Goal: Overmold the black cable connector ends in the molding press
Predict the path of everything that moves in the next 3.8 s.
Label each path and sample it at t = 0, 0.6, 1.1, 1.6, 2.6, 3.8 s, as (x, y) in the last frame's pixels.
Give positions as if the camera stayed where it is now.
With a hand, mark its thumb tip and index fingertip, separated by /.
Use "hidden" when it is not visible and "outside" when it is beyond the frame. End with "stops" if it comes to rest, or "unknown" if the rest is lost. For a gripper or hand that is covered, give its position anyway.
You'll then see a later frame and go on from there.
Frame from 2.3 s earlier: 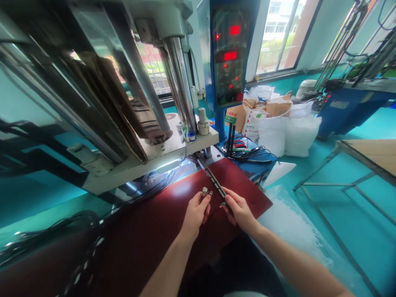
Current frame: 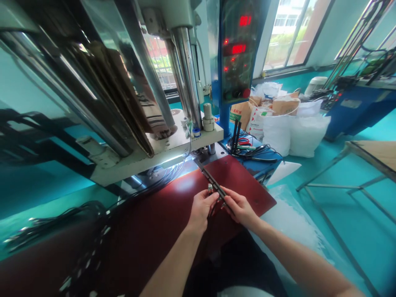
bunch of black cables with metal connectors: (211, 194) (208, 189) (204, 190) (201, 193) (195, 196) (201, 205)
long metal connector holder bar: (217, 187) (218, 187) (215, 185) (207, 187) (201, 190) (201, 191)
left hand: (221, 193)/(218, 194) (216, 188)/(213, 189) (214, 190)/(211, 196) (212, 189)/(208, 193) (207, 190)/(200, 195) (200, 189)/(197, 193)

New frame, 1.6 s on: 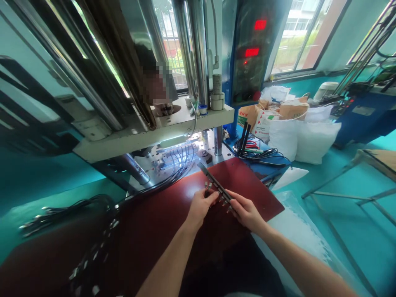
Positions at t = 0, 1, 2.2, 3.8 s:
bunch of black cables with metal connectors: (210, 193) (207, 195) (213, 204) (210, 205)
left hand: (219, 190)/(215, 194) (215, 191)/(207, 196) (207, 189)/(204, 193) (188, 177)/(190, 175)
right hand: (230, 200)/(224, 191) (229, 204)/(222, 194) (231, 203)/(223, 195) (225, 206)/(221, 198)

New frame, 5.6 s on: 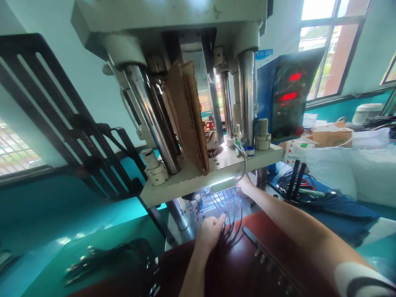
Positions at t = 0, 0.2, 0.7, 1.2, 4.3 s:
bunch of black cables with metal connectors: (257, 266) (257, 266) (257, 266) hidden (248, 267)
long metal connector holder bar: (269, 258) (269, 258) (269, 258) (269, 258) (254, 229)
bunch of black cables with metal connectors: (223, 224) (230, 227) (261, 265) outside outside
long metal connector holder bar: (220, 193) (221, 196) (242, 226) (263, 260) (284, 229)
left hand: (225, 214)/(222, 227) (229, 213)/(225, 220) (284, 272)/(284, 266) outside outside
right hand: (233, 168)/(231, 170) (242, 176)/(241, 182) (287, 203)/(280, 212) (293, 215)/(288, 227) (302, 256)/(289, 250)

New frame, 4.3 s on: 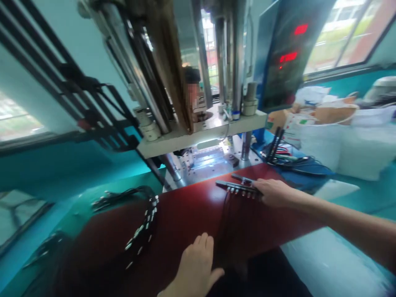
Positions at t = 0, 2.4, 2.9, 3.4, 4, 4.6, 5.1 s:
bunch of black cables with metal connectors: (229, 210) (210, 178) stops
long metal connector holder bar: (238, 187) (211, 159) stops
left hand: (217, 272)/(212, 241) (209, 161)/(206, 163) unknown

